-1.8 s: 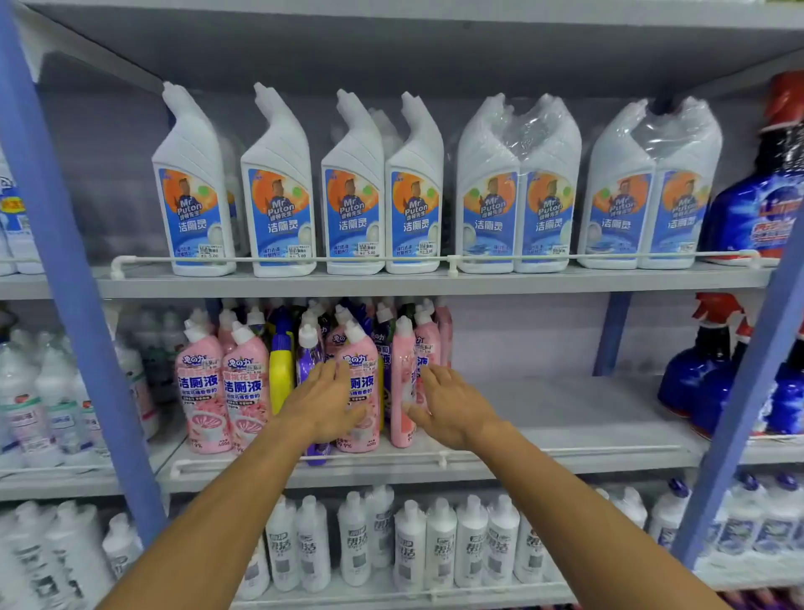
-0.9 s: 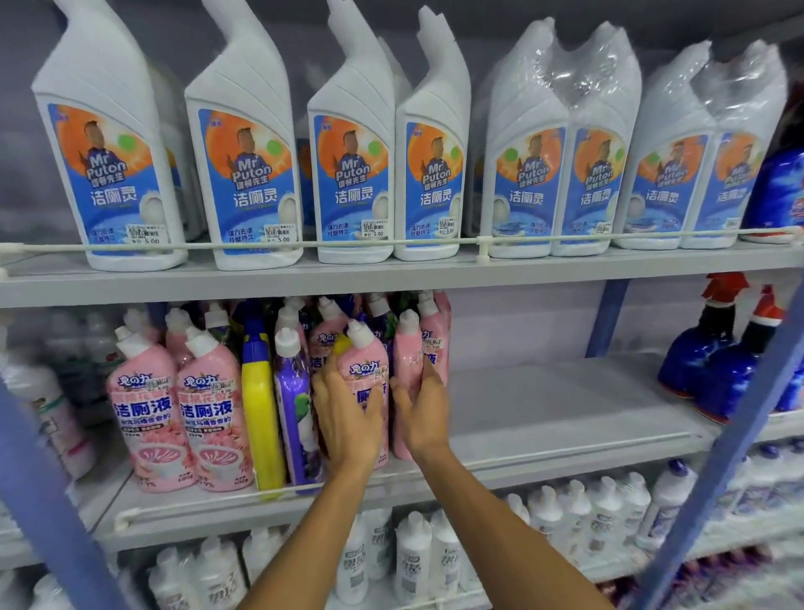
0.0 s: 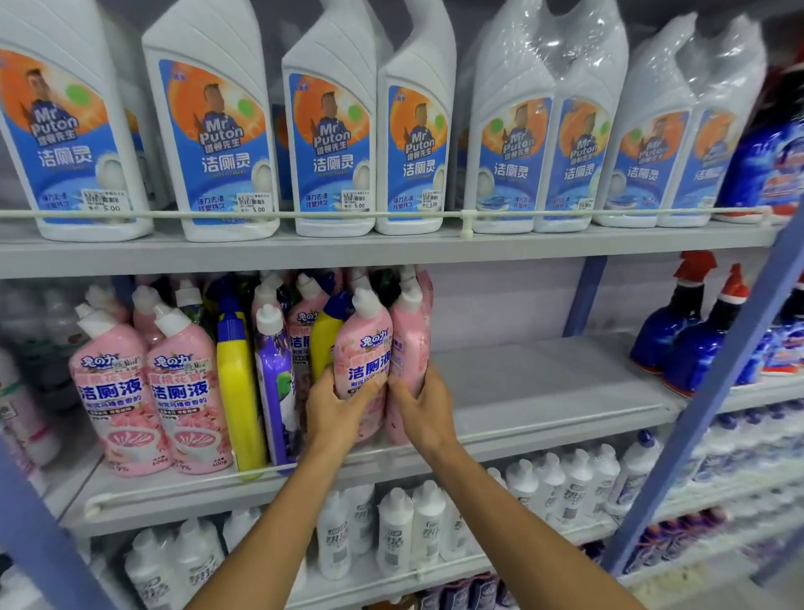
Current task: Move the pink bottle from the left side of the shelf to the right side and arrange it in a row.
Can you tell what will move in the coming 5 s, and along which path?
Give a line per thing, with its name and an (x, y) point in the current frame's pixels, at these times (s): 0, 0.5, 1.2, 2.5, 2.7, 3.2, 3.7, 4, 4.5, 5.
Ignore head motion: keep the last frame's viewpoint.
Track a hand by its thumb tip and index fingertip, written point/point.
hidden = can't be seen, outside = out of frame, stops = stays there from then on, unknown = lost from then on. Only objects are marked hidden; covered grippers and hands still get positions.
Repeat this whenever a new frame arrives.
pink toilet cleaner bottle: (362, 365) (481, 335) (551, 335) (543, 319) (541, 312) (532, 307) (541, 305) (536, 307) (539, 299) (539, 299)
pink toilet cleaner bottle: (408, 360) (527, 333) (599, 331) (584, 317) (574, 309) (566, 304) stops
left hand: (381, 380)/(366, 369) (496, 349)/(481, 341) (561, 348)/(544, 339) (554, 350)/(527, 338) (545, 339)/(526, 326) (536, 329)/(513, 318) (550, 326)/(519, 320) (536, 332)/(516, 322) (527, 326)/(507, 324) (468, 370)/(451, 365)
right hand: (394, 378)/(405, 364) (512, 343)/(519, 337) (588, 346)/(591, 337) (571, 353)/(580, 335) (562, 336)/(572, 320) (555, 324)/(563, 311) (558, 328)/(559, 315) (560, 329)/(559, 315) (588, 314)/(567, 325) (548, 340)/(533, 346)

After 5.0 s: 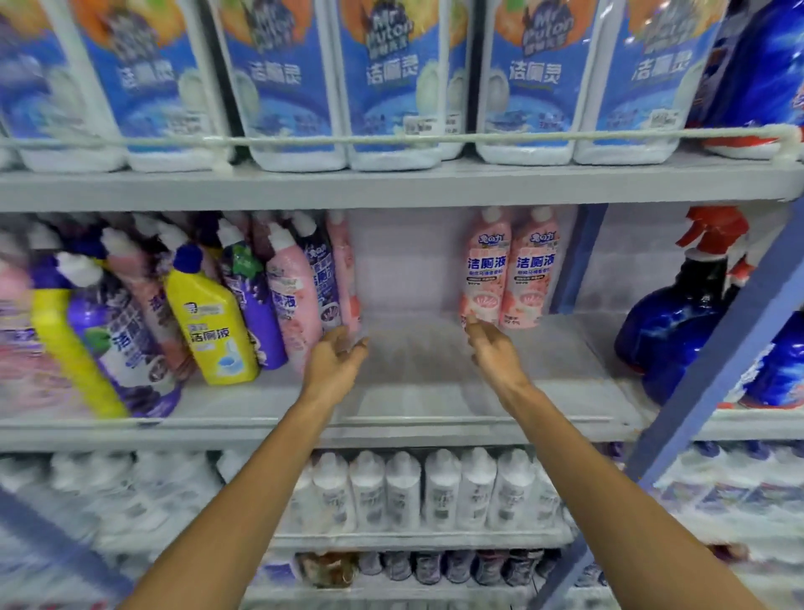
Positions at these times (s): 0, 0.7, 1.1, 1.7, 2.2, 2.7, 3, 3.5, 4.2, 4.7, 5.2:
pink toilet cleaner bottle: (294, 299) (301, 301) (338, 306) (453, 302) (459, 307) (460, 304) (458, 303) (525, 291) (546, 293) (538, 286) (539, 284)
pink toilet cleaner bottle: (344, 274) (344, 274) (344, 274) (354, 274) (355, 270) (371, 286) (379, 291) (463, 294) (489, 294) (486, 286) (486, 283)
left hand: (367, 342)/(356, 334) (206, 300)/(184, 292) (283, 284)/(271, 271) (374, 239)/(343, 232) (351, 244)/(326, 239) (380, 255)/(363, 263) (400, 304)/(384, 299) (471, 315)/(464, 296) (494, 320)/(485, 302) (493, 304)/(487, 283) (507, 311)/(492, 278)
right hand: (469, 317)/(464, 321) (278, 285)/(300, 272) (326, 298)/(347, 299) (446, 292)/(465, 294) (452, 297)/(467, 290) (454, 295)/(470, 290) (435, 318)/(455, 307) (502, 307)/(513, 294) (541, 322)/(549, 309) (538, 313)/(544, 300) (542, 286)/(555, 275)

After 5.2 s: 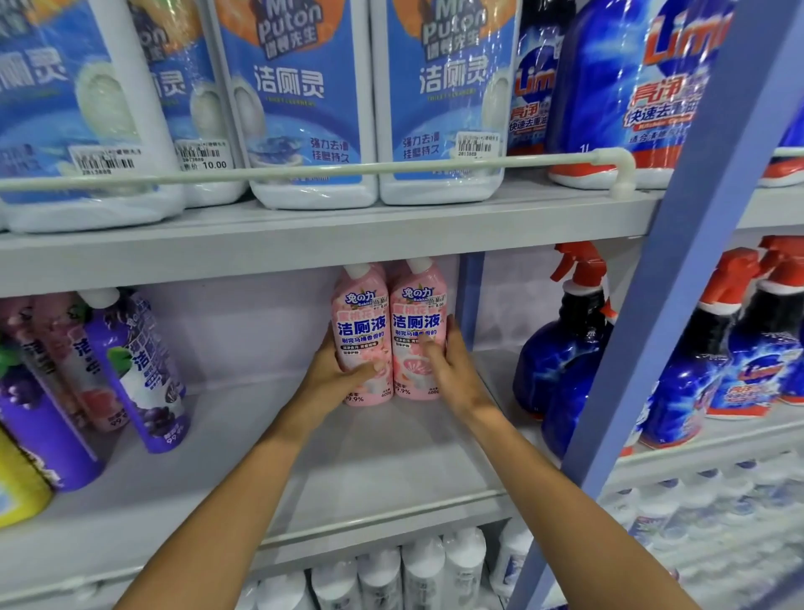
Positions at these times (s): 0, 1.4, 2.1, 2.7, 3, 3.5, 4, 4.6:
left hand: (382, 369)/(365, 330) (382, 368)/(356, 351) (186, 452)/(183, 434) outside outside outside outside outside
right hand: (416, 336)/(436, 317) (410, 364)/(421, 343) (322, 425)/(336, 404) outside outside outside outside outside

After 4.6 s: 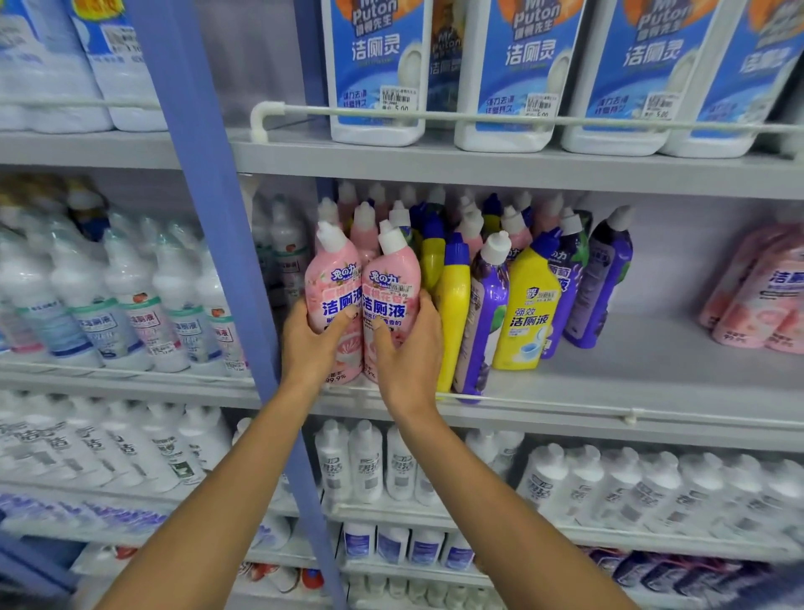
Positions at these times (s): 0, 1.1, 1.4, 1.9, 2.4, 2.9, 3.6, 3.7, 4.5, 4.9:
pink toilet cleaner bottle: (335, 304) (338, 297) (360, 290) (673, 313) outside (790, 317) (769, 294) (769, 293) (784, 294) (788, 297)
pink toilet cleaner bottle: (391, 304) (393, 299) (431, 312) (747, 324) outside outside outside outside outside outside
left hand: (353, 308)/(331, 299) (362, 302)/(338, 295) (388, 302)/(371, 282) (718, 335)/(694, 305) outside outside/(791, 333) (786, 327)/(759, 316) (785, 327)/(757, 318) outside/(778, 316) (766, 313)/(720, 303)
right hand: (375, 315)/(416, 288) (367, 326)/(393, 321) (411, 348)/(429, 325) (728, 369)/(737, 342) outside outside outside outside outside outside

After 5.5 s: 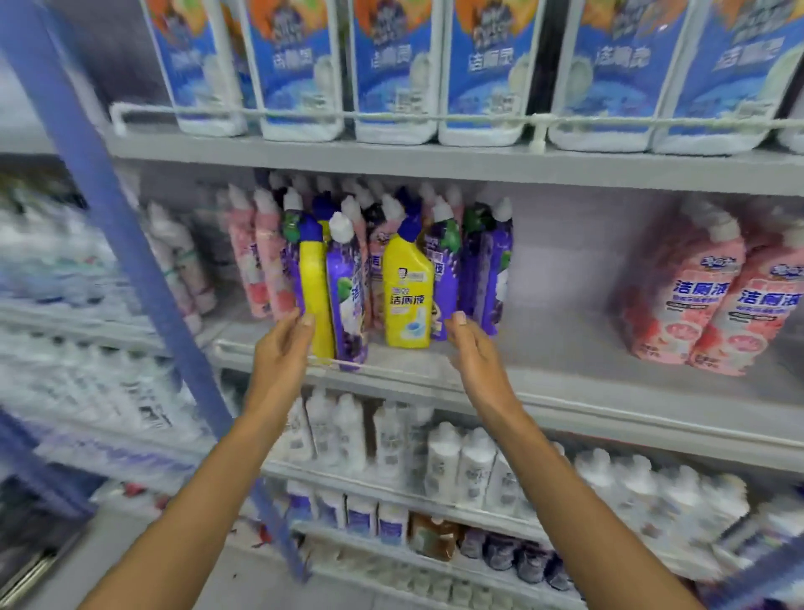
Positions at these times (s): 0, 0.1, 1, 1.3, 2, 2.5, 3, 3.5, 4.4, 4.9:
pink toilet cleaner bottle: (246, 254) (246, 254) (244, 249) (237, 248) (225, 261) (261, 274) (566, 285) (654, 314) (690, 310) (695, 308)
pink toilet cleaner bottle: (273, 255) (273, 255) (267, 252) (272, 255) (264, 268) (309, 281) (615, 299) (707, 328) (759, 330) (779, 321)
left hand: (308, 318)/(304, 311) (274, 310)/(267, 304) (243, 215)/(249, 223) (238, 224)/(248, 233) (233, 257)/(239, 254) (266, 284)/(271, 273) (588, 295)/(573, 286) (685, 316)/(660, 309) (689, 312)/(683, 311) (706, 325)/(684, 303)
right hand: (454, 312)/(436, 312) (404, 304)/(400, 300) (237, 210)/(277, 202) (246, 236)/(266, 232) (233, 260)/(266, 254) (277, 292)/(306, 266) (603, 306)/(613, 288) (693, 331)/(714, 308) (739, 355)/(774, 323) (747, 338)/(798, 328)

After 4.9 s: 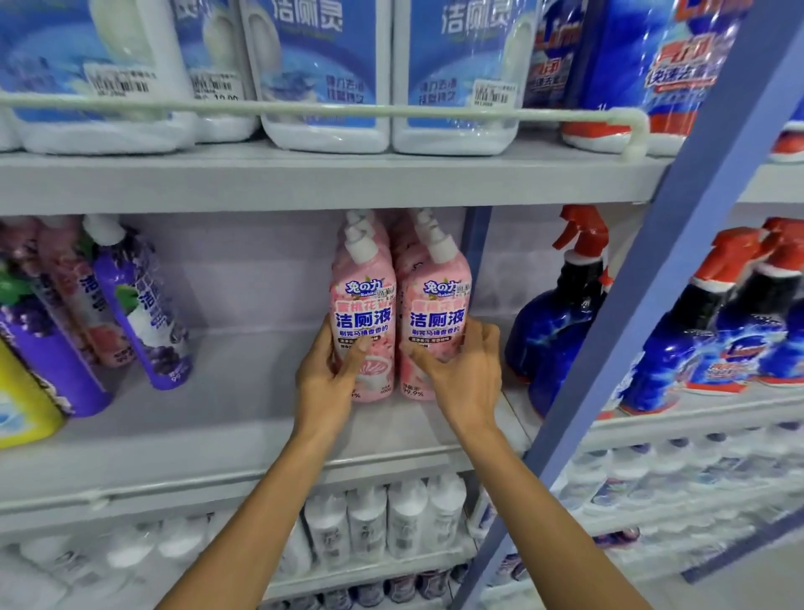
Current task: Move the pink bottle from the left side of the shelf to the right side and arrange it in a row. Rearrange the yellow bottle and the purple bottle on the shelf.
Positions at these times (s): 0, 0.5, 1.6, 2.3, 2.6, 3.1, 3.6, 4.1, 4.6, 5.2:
yellow bottle with blue cap: outside outside outside outside outside outside outside outside (52, 335) (173, 319)
purple bottle with white cap: outside outside outside outside outside outside outside outside (128, 345) (234, 315)
left hand: (364, 339)/(351, 316) (387, 338)/(365, 313) (385, 362)/(360, 339) (379, 349)/(363, 333) (306, 362)/(279, 337) outside outside outside outside/(31, 308) (156, 311)/(166, 304)
right hand: (404, 346)/(454, 322) (413, 345)/(440, 313) (415, 364)/(444, 320) (432, 344)/(437, 332) (412, 373)/(414, 361) outside/(28, 387) outside outside (28, 350)/(65, 317) (187, 313)/(207, 305)

